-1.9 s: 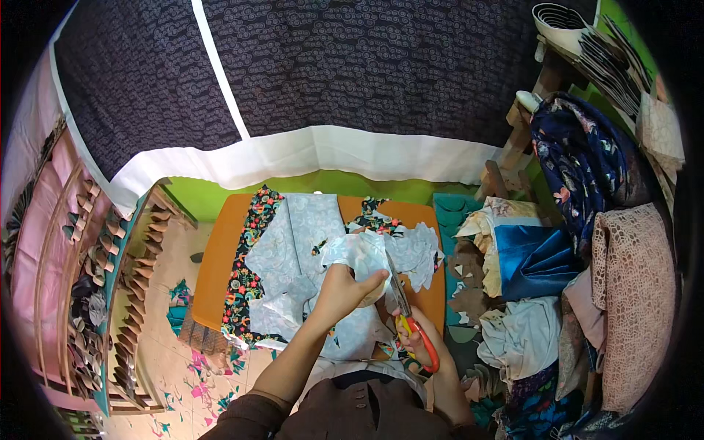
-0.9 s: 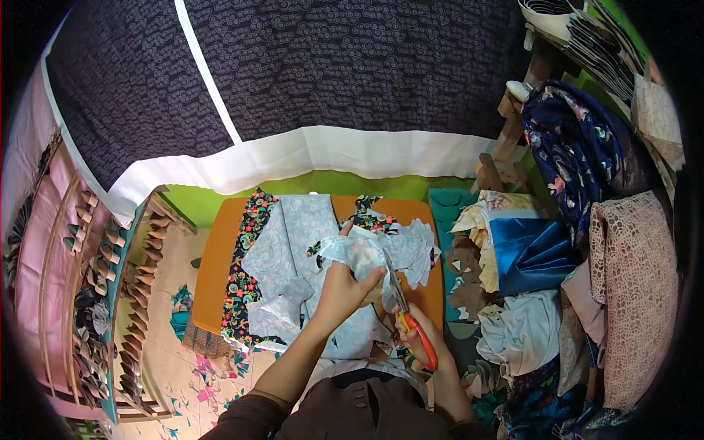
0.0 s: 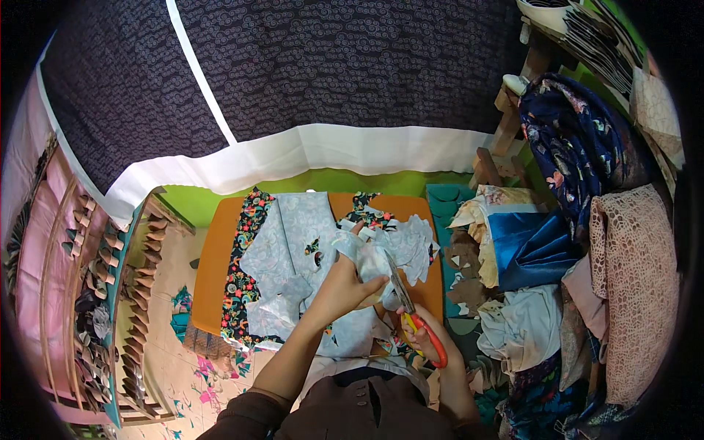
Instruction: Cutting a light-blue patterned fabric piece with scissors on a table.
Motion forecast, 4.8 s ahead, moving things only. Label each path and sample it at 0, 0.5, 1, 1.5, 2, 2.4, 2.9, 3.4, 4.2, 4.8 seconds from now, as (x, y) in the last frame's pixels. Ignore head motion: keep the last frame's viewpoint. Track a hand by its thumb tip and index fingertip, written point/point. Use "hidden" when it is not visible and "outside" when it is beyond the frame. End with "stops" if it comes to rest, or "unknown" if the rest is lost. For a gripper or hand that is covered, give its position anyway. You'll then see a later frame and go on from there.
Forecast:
small light-blue patterned fabric piece: (366, 258) (373, 260) (378, 262) (377, 266) (375, 261) (379, 268) (380, 277) stops
right hand: (423, 330)/(400, 313) (425, 330)/(404, 315) (416, 327)/(404, 314) (414, 316)/(401, 315) (414, 322)/(404, 313) (421, 333)/(404, 319) stops

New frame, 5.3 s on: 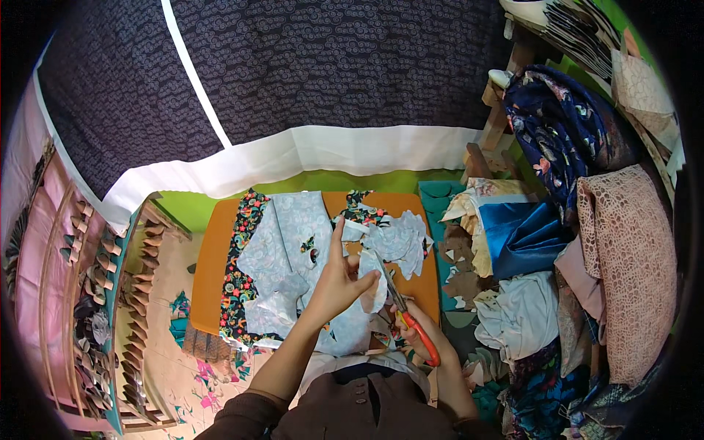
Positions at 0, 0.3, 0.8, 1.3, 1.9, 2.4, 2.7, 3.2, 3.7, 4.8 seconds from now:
scissors with red and yellow handles: (400, 305) (400, 307) (395, 305) (390, 305) (380, 308) (381, 307) (379, 309) (372, 312) (372, 307) (362, 292)
small light-blue patterned fabric piece: (372, 277) (369, 276) (365, 278) (360, 279) (352, 295) (347, 302) (347, 303) (346, 307) (346, 307) (338, 293)
left hand: (375, 273)/(338, 223) (371, 272)/(334, 222) (370, 278)/(339, 220) (364, 271)/(331, 225) (356, 286)/(323, 236) (348, 295)/(315, 244) (345, 287)/(317, 245) (338, 279)/(318, 242) (345, 281)/(320, 241) (332, 286)/(322, 276)
right hand: (406, 327)/(394, 311) (409, 327)/(392, 313) (403, 325)/(389, 311) (393, 326)/(382, 310) (389, 317)/(376, 316) (389, 327)/(376, 314) (383, 324)/(376, 312) (369, 337)/(368, 313) (374, 331)/(367, 312) (354, 285)/(357, 285)

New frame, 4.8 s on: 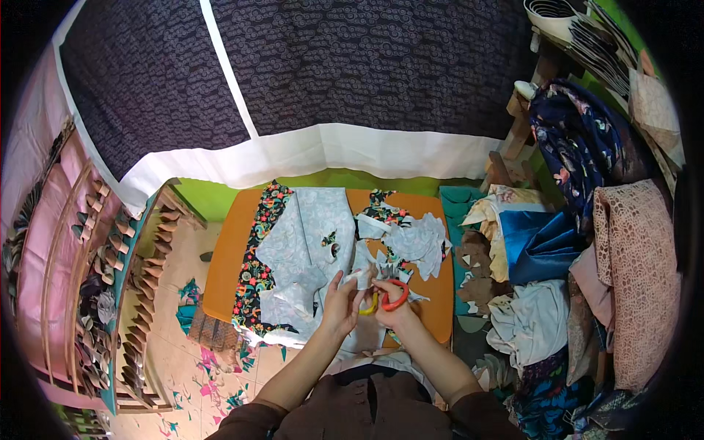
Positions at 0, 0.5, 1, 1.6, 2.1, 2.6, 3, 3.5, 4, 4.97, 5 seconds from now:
scissors with red and yellow handles: (382, 288) (394, 267) (393, 264) (398, 301) (397, 307) (401, 305) (401, 303) (406, 305) (409, 310) stops
small light-blue patterned fabric piece: (359, 288) (366, 323) (370, 320) (363, 258) (364, 263) (367, 266) (367, 263) (368, 259) (375, 263) (367, 267) (366, 267)
left hand: (353, 280)/(343, 270) (372, 299)/(375, 301) (384, 299)/(385, 302) (368, 266)/(363, 263) (376, 271)/(370, 268) (383, 278)/(374, 271) (382, 274)/(373, 265) (385, 280)/(375, 262) (385, 289)/(378, 262) (379, 280)/(373, 268) (379, 279)/(373, 267)
right hand: (374, 281)/(377, 281) (377, 286)/(382, 269) (383, 279)/(389, 266) (407, 312)/(389, 305) (406, 328)/(388, 308) (404, 326)/(394, 304) (410, 326)/(394, 305) (421, 322)/(396, 307) (423, 328)/(399, 312) (411, 327)/(403, 313) (411, 328)/(401, 313)

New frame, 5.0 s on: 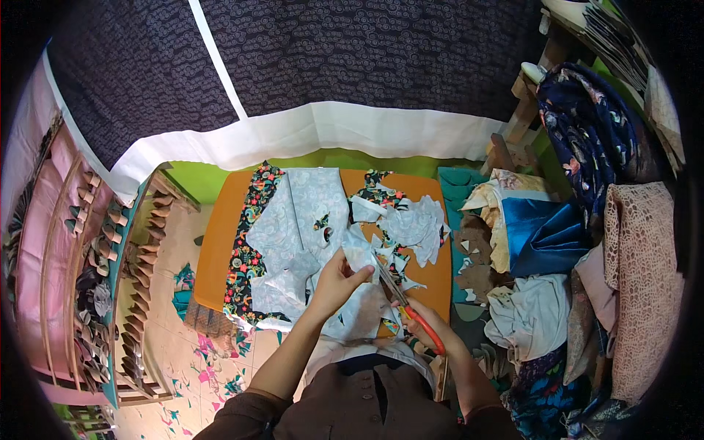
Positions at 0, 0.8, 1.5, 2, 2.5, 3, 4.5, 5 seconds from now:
small light-blue patterned fabric piece: (360, 255) (369, 268) (370, 272) (378, 271) (383, 265) (384, 264) (381, 255) (381, 254)
left hand: (373, 268)/(367, 255) (377, 281)/(366, 257) (380, 286)/(366, 250) (389, 289)/(372, 250) (385, 262)/(378, 264) stops

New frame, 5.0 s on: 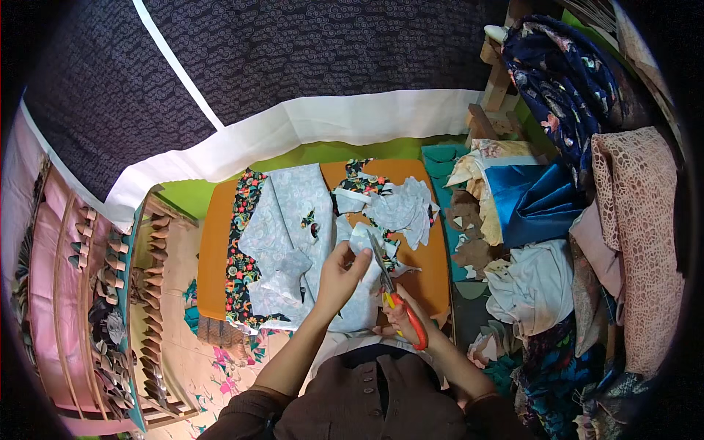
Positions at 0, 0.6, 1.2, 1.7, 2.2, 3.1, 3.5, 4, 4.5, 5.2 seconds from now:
scissors with red and yellow handles: (391, 289) (391, 289) (389, 291) (384, 290) (381, 292) (387, 302) (377, 294) (377, 292) (375, 293) (364, 291)
small light-blue patterned fabric piece: (361, 243) (366, 246) (368, 248) (351, 250) (351, 254) (351, 252) (353, 254) (337, 250) (337, 249) (326, 253)
left hand: (368, 251)/(364, 257) (368, 257)/(358, 265) (370, 263)/(362, 268) (353, 254)/(352, 260) (357, 259)/(356, 264) (354, 253)/(348, 261) (355, 256)/(349, 265) (344, 255)/(344, 254) (341, 256)/(341, 264) (330, 255)/(335, 258)
right hand: (396, 299)/(380, 292) (393, 303)/(381, 294) (392, 307)/(382, 293) (379, 308)/(377, 295) (380, 308)/(375, 294) (388, 295)/(367, 298) (393, 311)/(368, 293) (382, 295)/(372, 306) (386, 306)/(374, 311) (368, 312)/(360, 296)

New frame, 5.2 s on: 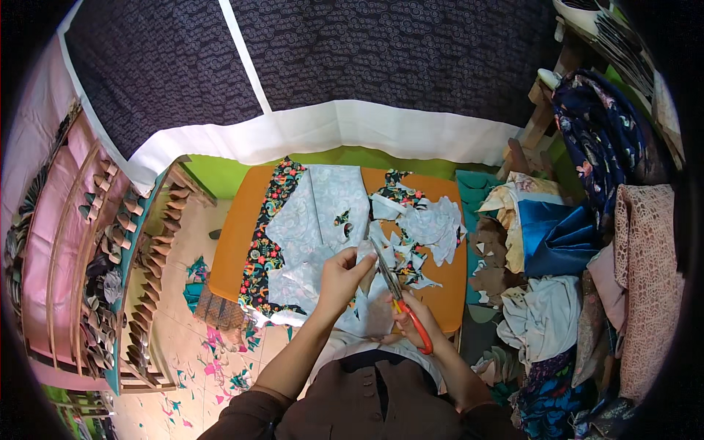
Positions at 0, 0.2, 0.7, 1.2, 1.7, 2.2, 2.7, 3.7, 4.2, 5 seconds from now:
scissors with red and yellow handles: (397, 295) (392, 294) (396, 290) (411, 287) (421, 286) (424, 277) (426, 269) (416, 269) (420, 257) (420, 257)
small light-blue patterned fabric piece: (366, 252) (362, 249) (368, 250) (381, 253) (383, 256) (386, 253) (385, 260) (365, 276) (405, 288) (410, 226)
left hand: (371, 254)/(373, 258) (368, 250)/(370, 260) (372, 252)/(368, 265) (382, 251)/(382, 257) (386, 253)/(384, 259) (389, 251)/(386, 259) (390, 253)/(388, 263) (353, 265)/(366, 268) (393, 275)/(407, 276) (406, 222)/(412, 225)
right hand: (401, 314)/(389, 299) (393, 315)/(386, 300) (400, 304)/(387, 300) (410, 312)/(396, 296) (415, 301)/(402, 296) (418, 302)/(402, 293) (424, 294)/(404, 291) (408, 300)/(419, 281) (419, 283)/(403, 284) (445, 226)/(445, 217)

